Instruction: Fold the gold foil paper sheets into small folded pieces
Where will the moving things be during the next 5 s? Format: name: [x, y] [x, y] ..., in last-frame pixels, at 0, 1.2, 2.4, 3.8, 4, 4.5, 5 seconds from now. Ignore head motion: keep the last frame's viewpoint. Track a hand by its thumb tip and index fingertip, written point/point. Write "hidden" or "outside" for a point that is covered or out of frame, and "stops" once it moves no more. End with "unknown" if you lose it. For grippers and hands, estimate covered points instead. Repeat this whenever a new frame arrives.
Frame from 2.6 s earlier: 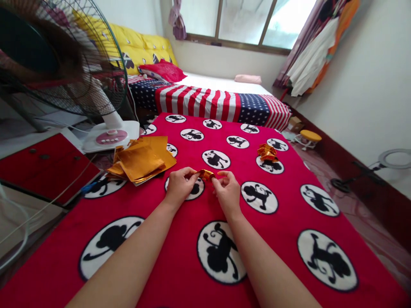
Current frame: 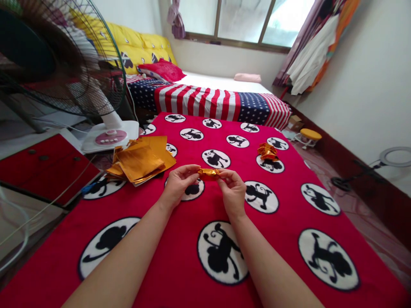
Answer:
small folded gold foil piece: [209, 174] [275, 163] [271, 157] stops
gold foil sheet with white back: [141, 160] [141, 160] [141, 160] [149, 154] [150, 152] [203, 163] [207, 177]
left hand: [201, 175]/[199, 168] [202, 172]/[202, 170] [199, 172]/[200, 170] [154, 161]/[151, 165] [152, 155]/[152, 155] [181, 159]/[183, 162] [200, 180]/[200, 160]
right hand: [219, 177]/[221, 176] [279, 167]/[277, 164] [252, 171]/[257, 166] [226, 179]/[225, 174] [224, 178]/[225, 174] [214, 183]/[228, 158] [216, 179]/[212, 171]

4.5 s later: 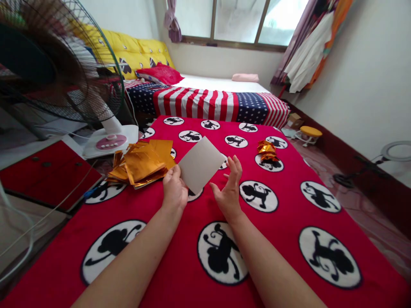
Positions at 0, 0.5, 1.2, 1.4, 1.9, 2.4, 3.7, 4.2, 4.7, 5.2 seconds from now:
gold foil sheet with white back: [201, 164] [204, 178] [206, 179] [207, 178] [208, 175] [210, 175] [207, 180] stops
left hand: [179, 162]/[181, 164] [199, 182]/[198, 161] [203, 186]/[203, 184] [203, 184]/[202, 185] [201, 179]/[200, 180] [203, 177]/[201, 177] [202, 176]/[199, 175] [201, 177]/[194, 165] [202, 177]/[198, 171] [200, 174]/[199, 174]
right hand: [213, 184]/[225, 159] [215, 180]/[210, 172] [216, 185]/[216, 188] [218, 185]/[220, 189] [216, 182]/[220, 182] [219, 177]/[218, 179] [217, 177]/[217, 184] [217, 177]/[221, 187] stops

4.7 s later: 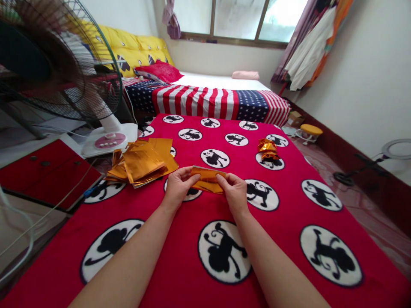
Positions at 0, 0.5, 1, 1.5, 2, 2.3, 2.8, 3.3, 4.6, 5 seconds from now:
gold foil sheet with white back: [207, 180] [207, 180] [207, 180] [207, 180] [207, 184] [205, 187] stops
left hand: [202, 176]/[198, 169] [200, 173]/[199, 172] [200, 172]/[199, 173] [200, 172]/[198, 172] [197, 177]/[196, 180] [197, 180]/[195, 183] [196, 181]/[194, 175] [202, 186]/[202, 184] [199, 198]/[201, 183] [195, 197]/[201, 184]
right hand: [218, 175]/[222, 186] [219, 175]/[222, 186] [220, 175]/[221, 185] [220, 175]/[221, 186] [218, 176]/[221, 189] [216, 180]/[218, 188] [215, 183]/[218, 179] [210, 185]/[211, 184] [212, 198]/[211, 184] [222, 198]/[210, 184]

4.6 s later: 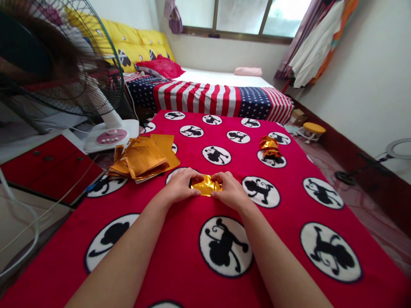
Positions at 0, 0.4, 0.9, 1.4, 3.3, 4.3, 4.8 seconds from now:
gold foil sheet with white back: [207, 185] [206, 185] [207, 184] [207, 185] [206, 186] [206, 183] [205, 175]
right hand: [214, 194]/[212, 181] [223, 194]/[212, 181] [209, 192]/[212, 180] [218, 195]/[211, 181] [225, 196]/[215, 182] [216, 183]/[219, 170] [219, 174]/[220, 170]

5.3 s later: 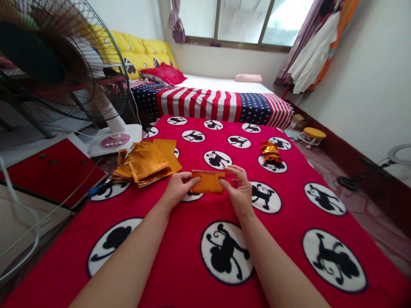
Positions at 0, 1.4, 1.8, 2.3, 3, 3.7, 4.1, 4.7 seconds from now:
left hand: [203, 179]/[201, 183] [197, 183]/[203, 188] [192, 191]/[206, 185] [203, 192]/[204, 193] [200, 186]/[196, 193] stops
right hand: [222, 180]/[224, 170] [231, 194]/[223, 191] [227, 199]/[216, 191] [219, 192]/[214, 193] [219, 189]/[224, 193] [222, 186]/[224, 191] stops

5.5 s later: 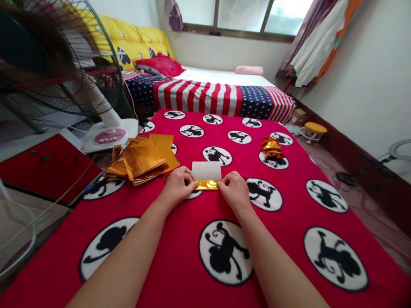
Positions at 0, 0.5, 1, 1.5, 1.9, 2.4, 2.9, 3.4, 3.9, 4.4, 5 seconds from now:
left hand: [196, 182]/[192, 189] [195, 183]/[192, 185] [199, 183]/[199, 184] [204, 188]/[199, 184] [197, 188]/[199, 184] [207, 188]/[198, 185] [200, 188]/[199, 185] [196, 187]/[199, 184] [186, 189]/[198, 183] [200, 187]/[198, 184] [184, 187]/[194, 180]
right hand: [222, 182]/[223, 187] [221, 182]/[223, 182] [220, 183]/[216, 182] [210, 186]/[216, 182] [224, 188]/[216, 182] [213, 188]/[216, 183] [216, 189]/[216, 183] [217, 187]/[216, 183] [226, 189]/[216, 183] [212, 188]/[217, 183] [230, 191]/[219, 181]

